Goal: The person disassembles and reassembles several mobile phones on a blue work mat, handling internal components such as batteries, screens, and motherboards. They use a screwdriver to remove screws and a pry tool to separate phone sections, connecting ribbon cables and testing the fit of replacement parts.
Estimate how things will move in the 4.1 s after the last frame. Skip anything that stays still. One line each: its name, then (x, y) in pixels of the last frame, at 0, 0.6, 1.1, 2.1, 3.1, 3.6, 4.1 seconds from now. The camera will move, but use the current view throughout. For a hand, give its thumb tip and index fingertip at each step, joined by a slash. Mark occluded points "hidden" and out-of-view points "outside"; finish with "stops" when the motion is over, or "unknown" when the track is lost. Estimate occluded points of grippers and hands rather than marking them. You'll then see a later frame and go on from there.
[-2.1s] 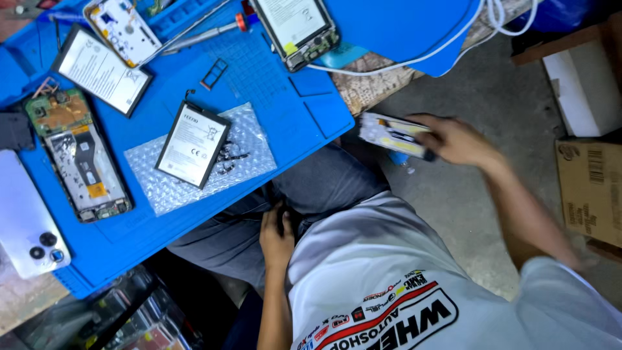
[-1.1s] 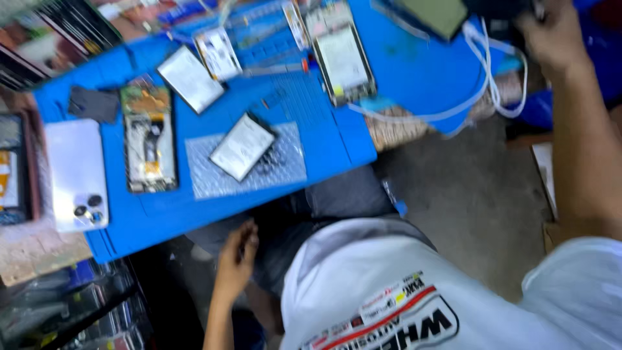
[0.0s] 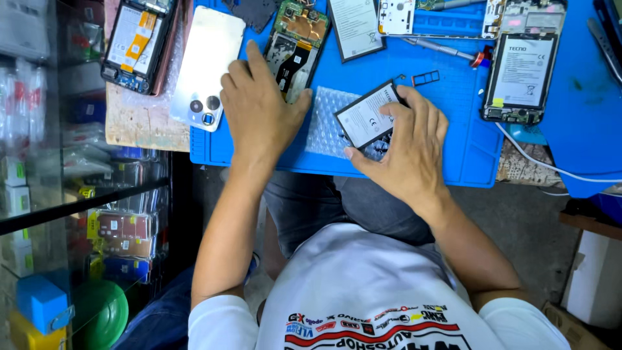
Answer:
black Tecno battery with white label: (370, 115) (368, 113) (486, 100) (474, 199) (406, 172) (443, 150) (449, 151)
black battery with white label and bent flex cable: (355, 24) (355, 24) (355, 24) (355, 24) (355, 24) (338, 25) (296, 43)
opened phone with green and copper motherboard: (294, 53) (314, 101) (306, 123) (346, 150) (369, 132) stops
bubble wrap pouch: (348, 124) (348, 124) (348, 124) (366, 166) (367, 140) stops
left hand: (305, 96)/(249, 44) (328, 127)/(303, 93) (318, 140)/(284, 114) (352, 153)/(335, 126) (391, 165)/(383, 156) (347, 37)/outside (278, 34)/(280, 22)
right hand: (350, 152)/(389, 104) (361, 149)/(398, 73) (525, 133)/(475, 78) (488, 214)/(473, 184) (420, 166)/(412, 155) (462, 151)/(458, 140) (462, 155)/(458, 143)

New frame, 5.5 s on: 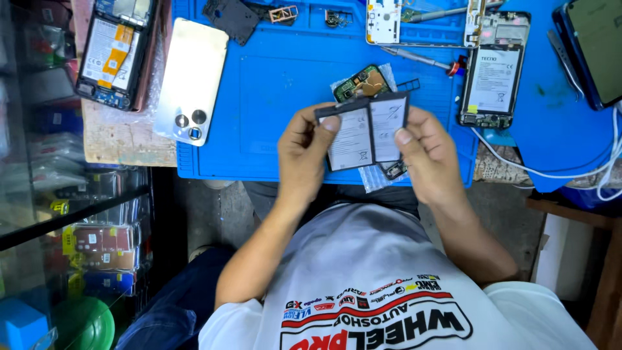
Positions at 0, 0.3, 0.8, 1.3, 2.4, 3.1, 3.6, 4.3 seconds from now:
black Tecno battery with white label: (390, 127) (345, 112) (303, 106) (318, 114) (400, 114) (374, 124) (384, 138) (357, 144)
black battery with white label and bent flex cable: (347, 136) (315, 121) (297, 116) (312, 115) (250, 120) (241, 126) stops
opened phone with green and copper motherboard: (372, 112) (372, 112) (372, 112) (372, 112) (372, 112) (380, 129) (376, 129) (362, 132)
left hand: (333, 120)/(334, 107) (319, 116)/(290, 102) (311, 149)/(294, 129) (322, 145)/(305, 89) (256, 116)/(218, 98) (377, 132)/(372, 88) (388, 146)/(379, 101) (381, 161)/(329, 109)
right hand: (401, 132)/(395, 111) (344, 148)/(354, 129) (310, 150)/(315, 115) (327, 146)/(330, 112) (407, 125)/(418, 105) (376, 192)/(423, 143) (371, 189)/(425, 143) (377, 206)/(396, 170)

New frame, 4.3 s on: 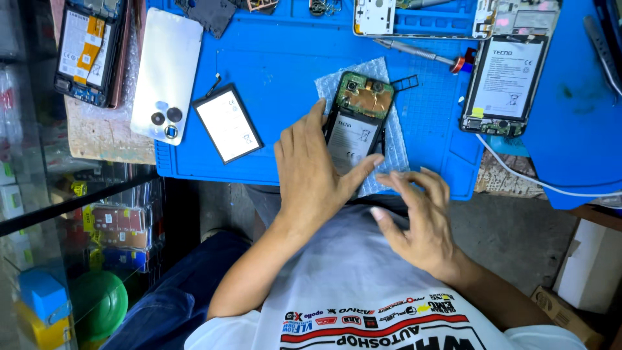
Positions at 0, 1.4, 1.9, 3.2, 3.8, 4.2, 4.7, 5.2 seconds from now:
black Tecno battery with white label: (352, 142) hidden (351, 140) (351, 140) (351, 140) (351, 140) (363, 145) (373, 140)
black battery with white label and bent flex cable: (227, 123) (227, 123) (249, 114) (252, 121) (250, 121) (244, 118) stops
opened phone with green and copper motherboard: (357, 128) (358, 133) (368, 137) (365, 139) (361, 135) (362, 134) (368, 132) (378, 129)
left hand: (379, 161)/(319, 103) (376, 107)/(369, 97) (239, 77)/(222, 80) (228, 80)/(232, 82) (221, 82)/(228, 89) (259, 89)/(240, 79) (365, 127)/(374, 111) (374, 138)/(386, 106)
right hand: (375, 209)/(395, 171) (397, 112)/(399, 103) (392, 109)/(396, 104) (405, 116)/(404, 103) (405, 107)/(400, 107) (395, 104)/(396, 102) (414, 137)/(419, 116) (401, 163)/(414, 140)

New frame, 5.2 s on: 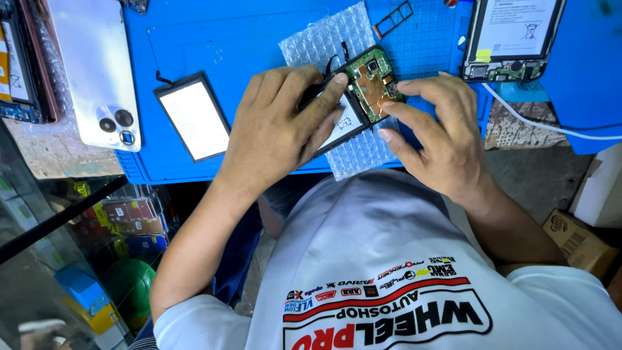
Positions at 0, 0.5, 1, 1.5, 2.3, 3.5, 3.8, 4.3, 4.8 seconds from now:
black Tecno battery with white label: (338, 119) (342, 124) (314, 96) (321, 95) hidden (362, 134) (386, 129) (373, 93) (373, 93)
opened phone with green and copper motherboard: (342, 104) (341, 103) (322, 100) (325, 99) (327, 100) (355, 118) (370, 119) (369, 84) (364, 91)
bubble wrap pouch: (340, 91) (340, 91) (340, 91) (340, 91) (340, 91) (340, 91) (339, 97) (354, 93) (354, 93)
opened Tecno phone with yellow sticker: (513, 27) (513, 27) (513, 27) (513, 27) (513, 27) (513, 27) (513, 27) (513, 27) outside
left hand: (341, 115)/(345, 76) (347, 111)/(345, 77) (346, 135)/(353, 107) (346, 134)/(350, 104) (351, 137)/(354, 98) (301, 81)/(299, 32) (296, 58)/(281, 24) (333, 49)/(329, 35) (374, 32)/(378, 19)
right hand: (380, 134)/(390, 106) (383, 133)/(392, 111) (377, 125)/(383, 103) (377, 134)/(373, 123) (378, 132)/(366, 119) (348, 177)/(369, 102) (387, 172)/(373, 105) (444, 73)/outside (497, 58)/outside

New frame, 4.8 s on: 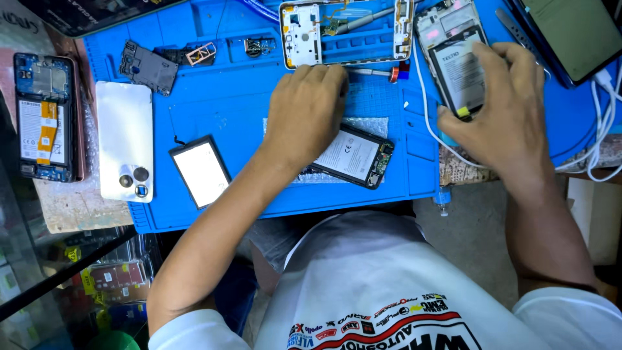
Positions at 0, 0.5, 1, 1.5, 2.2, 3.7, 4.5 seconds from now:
black battery with white label and bent flex cable: (201, 172) (201, 172) (201, 172) (314, 170) (454, 64) (458, 75) (458, 75)
opened phone with green and copper motherboard: (338, 151) (338, 151) (338, 151) (338, 151) (318, 146) (330, 146) (332, 142)
opened Tecno phone with yellow sticker: (457, 63) (480, 48) (467, 98) stops
left hand: (339, 95)/(340, 86) (255, 43)/(259, 39) (216, 175)/(148, 159) (303, 188)/(298, 173) (302, 173)/(290, 96) (298, 142)/(289, 130) (298, 130)/(289, 123)
right hand: (442, 108)/(478, 45) (452, 93)/(516, 10) (407, 166)/(415, 146) (396, 196)/(384, 154) (455, 65)/(463, 32) (337, 166)/(313, 151) (337, 164)/(315, 146)

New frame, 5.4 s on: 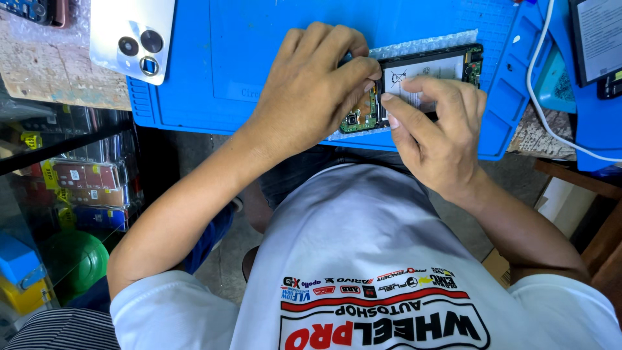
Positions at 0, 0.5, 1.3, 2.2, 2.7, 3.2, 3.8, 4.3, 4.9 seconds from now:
left hand: (361, 90)/(368, 74) (364, 95)/(366, 76) (368, 83)/(368, 60) (364, 76)/(361, 57) (371, 73)/(363, 60) (366, 67)/(360, 59) (367, 72)/(362, 58) (361, 77)/(358, 59) (359, 142)/(365, 86)
right hand: (390, 117)/(384, 100) (392, 124)/(375, 100) (391, 126)/(376, 97) (391, 126)/(376, 98) (391, 122)/(371, 97) (391, 124)/(370, 95) (386, 124)/(372, 99) (388, 125)/(370, 99) (383, 133)/(374, 107)

